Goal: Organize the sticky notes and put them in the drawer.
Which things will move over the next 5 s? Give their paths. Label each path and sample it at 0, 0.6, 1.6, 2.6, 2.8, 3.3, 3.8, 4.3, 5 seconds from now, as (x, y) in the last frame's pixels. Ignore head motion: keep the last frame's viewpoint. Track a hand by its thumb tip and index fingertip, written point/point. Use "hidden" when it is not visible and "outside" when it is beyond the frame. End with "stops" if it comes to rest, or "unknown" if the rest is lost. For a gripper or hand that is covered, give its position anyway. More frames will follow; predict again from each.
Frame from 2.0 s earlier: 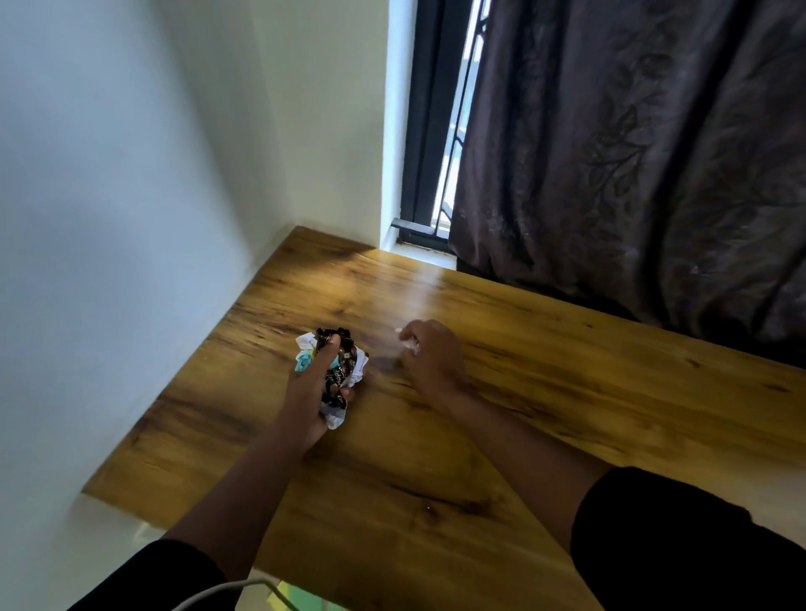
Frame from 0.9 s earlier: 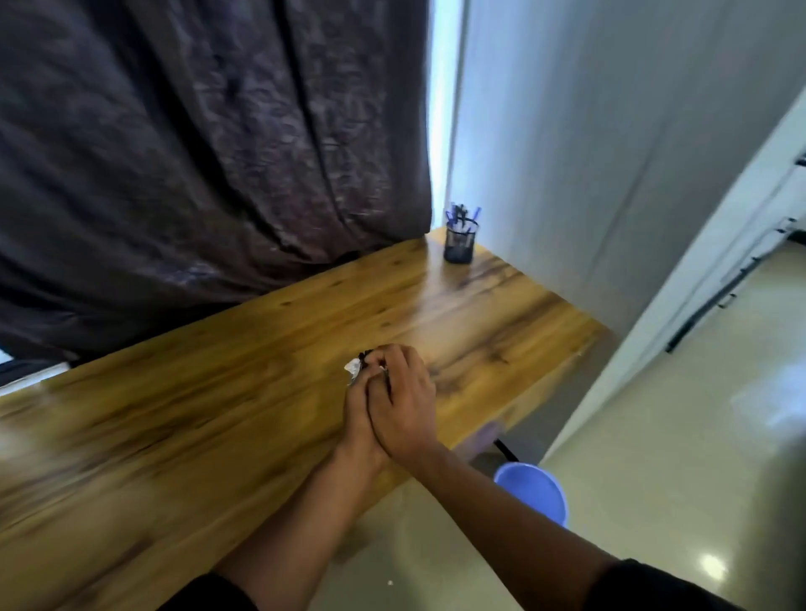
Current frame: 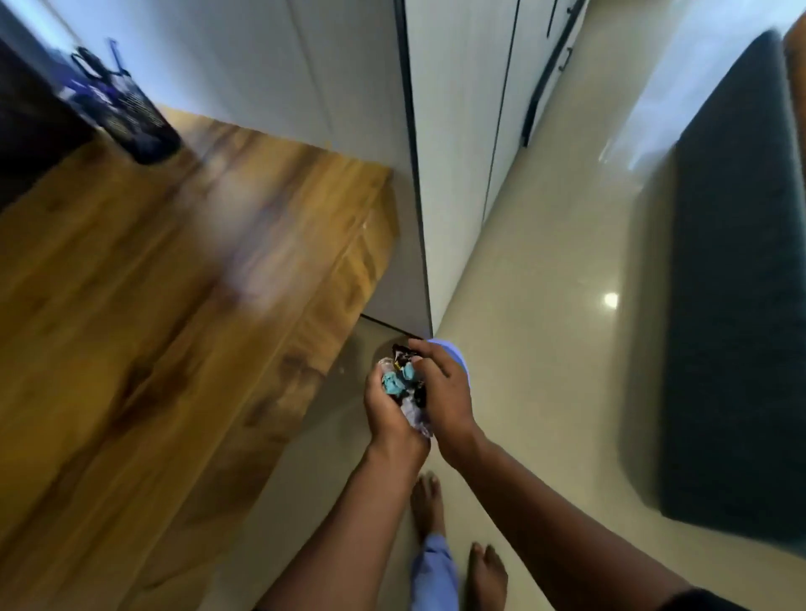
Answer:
bunch of crumpled waste paper: (405, 387) (432, 407) (432, 387) (432, 387) hidden hidden hidden hidden hidden
left hand: (393, 363)/(419, 356) (423, 378)/(437, 380) (408, 338)/(425, 348) outside outside outside outside outside outside
right hand: (419, 366)/(404, 350) (447, 380)/(442, 380) (450, 336)/(438, 349) outside outside outside outside outside outside

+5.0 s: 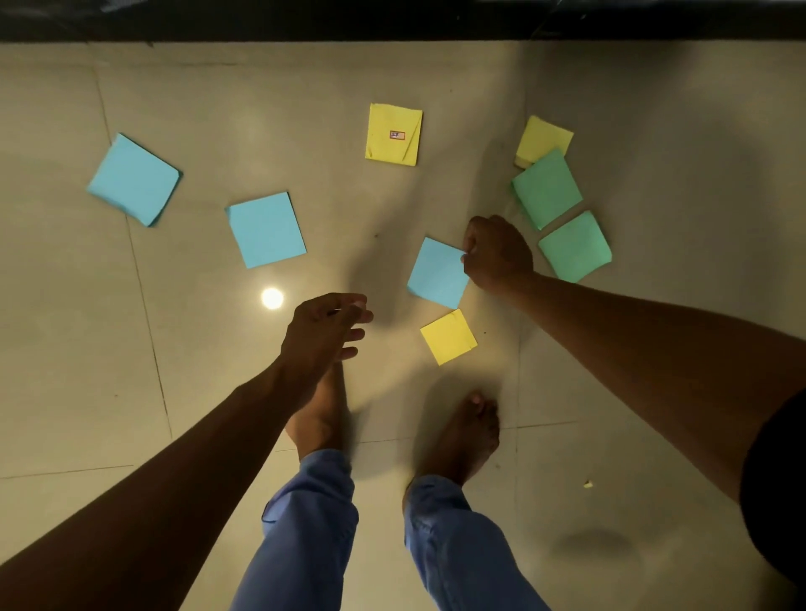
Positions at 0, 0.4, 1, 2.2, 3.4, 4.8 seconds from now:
blue sticky note pad: (438, 272) (437, 273) (419, 294) (403, 308) (402, 278) hidden
green sticky note pad: (576, 247) (576, 247) (576, 247) (549, 259) (424, 312) (391, 281)
green sticky note pad: (547, 189) (547, 189) (547, 189) (547, 189) (535, 180) (441, 275)
left hand: (357, 300)/(366, 297) (375, 297)/(388, 297) (424, 296)/(409, 276) (398, 306)/(395, 299) (410, 293)/(418, 288) (397, 276)/(406, 269)
right hand: (468, 259)/(473, 246) (460, 278)/(467, 238) (446, 288)/(442, 278) (578, 259)/(575, 253) (523, 211)/(572, 172) (472, 272)/(466, 252)

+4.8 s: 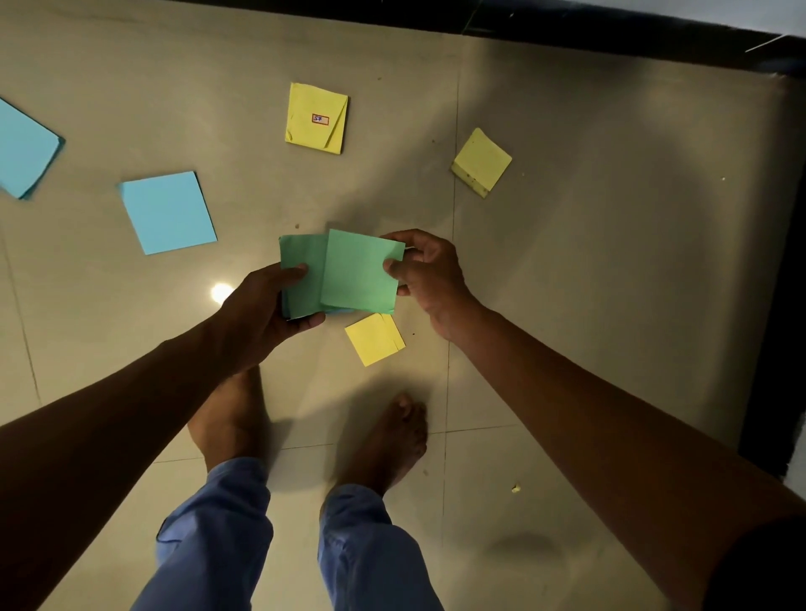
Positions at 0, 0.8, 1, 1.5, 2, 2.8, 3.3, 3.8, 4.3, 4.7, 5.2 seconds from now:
green sticky note pad: (361, 271) (334, 262) (329, 268) (267, 281) (113, 301) (21, 327) outside outside hidden hidden hidden
blue sticky note pad: (169, 213) (169, 213) (169, 213) (169, 213) (146, 211) (104, 258) (44, 307) (27, 302) outside outside outside
blue sticky note pad: (23, 149) (23, 149) (23, 149) (23, 149) (23, 149) (23, 149) (23, 149) (23, 149) (23, 149) (17, 153) (43, 148)
left hand: (306, 268)/(318, 262) (335, 263)/(336, 252) (328, 271)/(328, 261) (267, 284)/(267, 276) (119, 301)/(124, 294) (32, 330)/(47, 322) (15, 314)/(43, 294) (1, 323)/(31, 299) outside/(19, 310) outside/(1, 320) outside/(1, 342)
right hand: (390, 269)/(384, 247) (374, 239)/(384, 220) (440, 208)/(455, 183) (335, 223)/(335, 197) (193, 239)/(170, 183) (139, 229)/(97, 236) (27, 286)/outside (1, 266)/(11, 260) outside (9, 162)/outside (30, 152)/outside

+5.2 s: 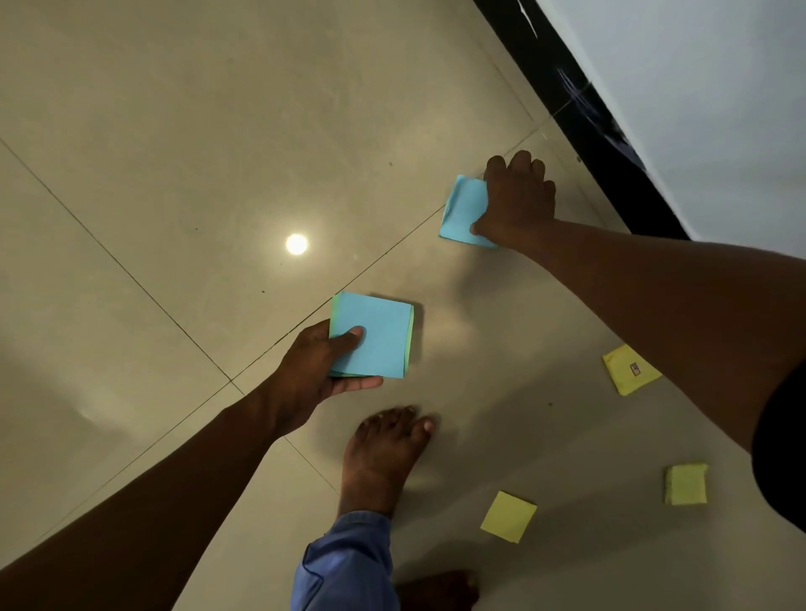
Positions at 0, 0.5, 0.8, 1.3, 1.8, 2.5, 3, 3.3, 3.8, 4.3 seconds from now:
blue sticky note pad: (371, 335) (401, 353) (423, 376) (483, 450) (503, 472) hidden hidden hidden hidden hidden
blue sticky note pad: (470, 212) (491, 270) (479, 356) (512, 457) (504, 452) (497, 477) (511, 460) (508, 437) (491, 425) (505, 441)
yellow sticky note pad with a label: (631, 368) (631, 368) (631, 368) (631, 368) (631, 368) (631, 368) (631, 368) (632, 363) (625, 365) (612, 436)
left hand: (363, 331)/(369, 324) (391, 348)/(390, 337) (416, 368)/(419, 359) (462, 432)/(473, 428) (487, 452)/(494, 443) (514, 485)/(509, 466) (519, 465)/(517, 450) (513, 441)/(512, 428) (498, 433)/(499, 417) (515, 457)/(505, 431)
right hand: (483, 227)/(495, 181) (508, 296)/(505, 271) (502, 391)/(491, 358) (537, 437)/(516, 429) (529, 428)/(531, 420) (518, 464)/(511, 430) (572, 420)/(572, 404) (635, 381)/(661, 367) (627, 374)/(657, 359) (638, 449)/(645, 439)

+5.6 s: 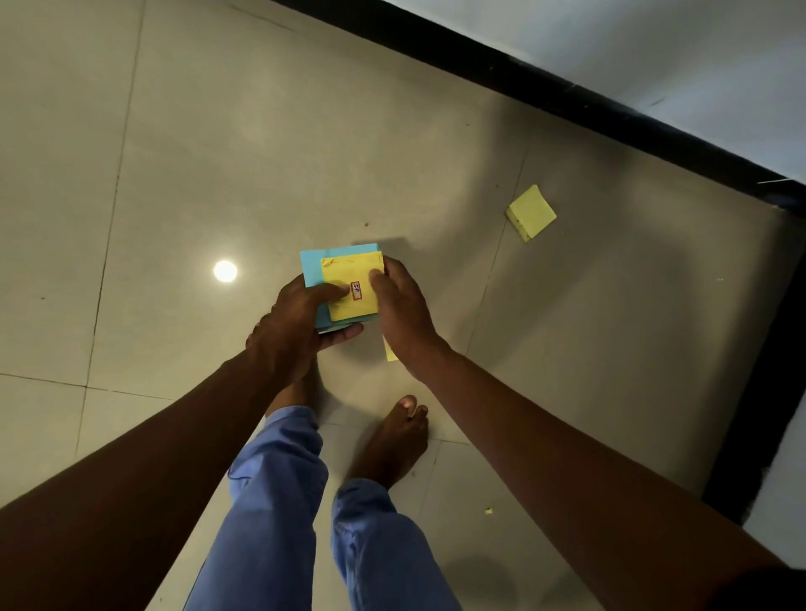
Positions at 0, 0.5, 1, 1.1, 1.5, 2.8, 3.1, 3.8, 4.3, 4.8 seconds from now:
blue sticky note pad: (315, 268) (299, 295) (290, 295) (293, 292) (299, 287) (358, 252) (356, 248) (340, 254) (318, 235) outside
yellow sticky note pad with a label: (354, 285) (338, 310) (329, 309) (335, 306) (339, 300) hidden hidden hidden hidden hidden
plain yellow sticky note pad: (392, 350) (399, 339) (381, 316) (382, 302) (404, 254) (396, 270) (393, 267) (378, 272) (368, 251) (556, 1)
plain yellow sticky note pad: (530, 213) (530, 213) (530, 213) (530, 213) (530, 213) (530, 213) (525, 208) (527, 206) (444, 236) outside
left hand: (347, 290)/(343, 277) (331, 316)/(322, 302) (323, 318)/(320, 304) (327, 317)/(323, 301) (330, 312)/(325, 294) (390, 275)/(385, 259) (387, 271)/(384, 257) (372, 275)/(370, 263) (363, 255)/(354, 242) (555, 42)/(492, 38)
right hand: (373, 273)/(372, 262) (409, 355)/(419, 315) (401, 314)/(397, 304) (400, 300)/(393, 294) (420, 252)/(423, 258) (446, 244)/(448, 240) (517, 240)/(534, 216) (528, 231)/(537, 224) (445, 262)/(468, 232) (741, 173)/outside

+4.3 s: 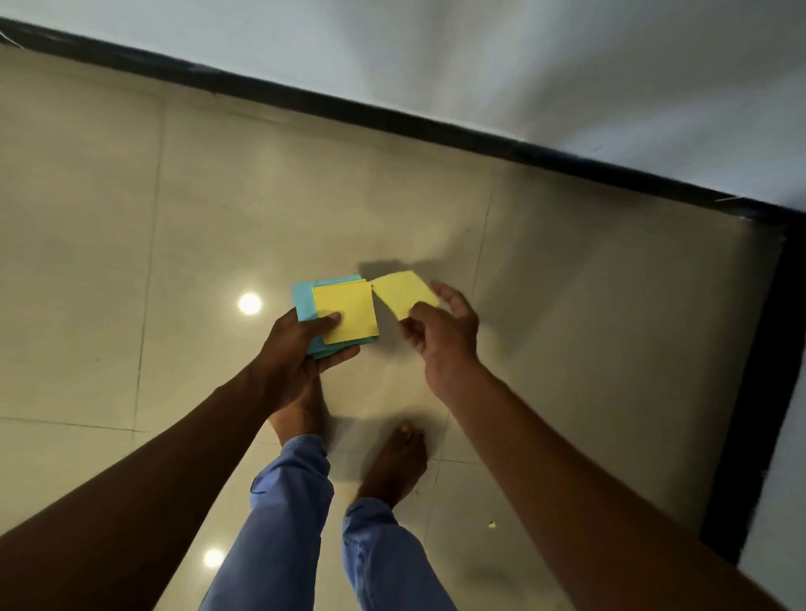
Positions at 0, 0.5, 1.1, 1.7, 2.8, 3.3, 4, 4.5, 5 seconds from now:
blue sticky note pad: (305, 302) (270, 230) hidden hidden hidden hidden hidden hidden hidden
plain yellow sticky note pad: (345, 311) (359, 251) hidden hidden hidden hidden hidden hidden hidden
plain yellow sticky note pad: (405, 294) (509, 252) hidden hidden hidden hidden hidden hidden hidden
left hand: (340, 316)/(336, 302) (362, 270)/(356, 235) unknown
right hand: (408, 315)/(428, 286) (485, 317)/(565, 252) unknown

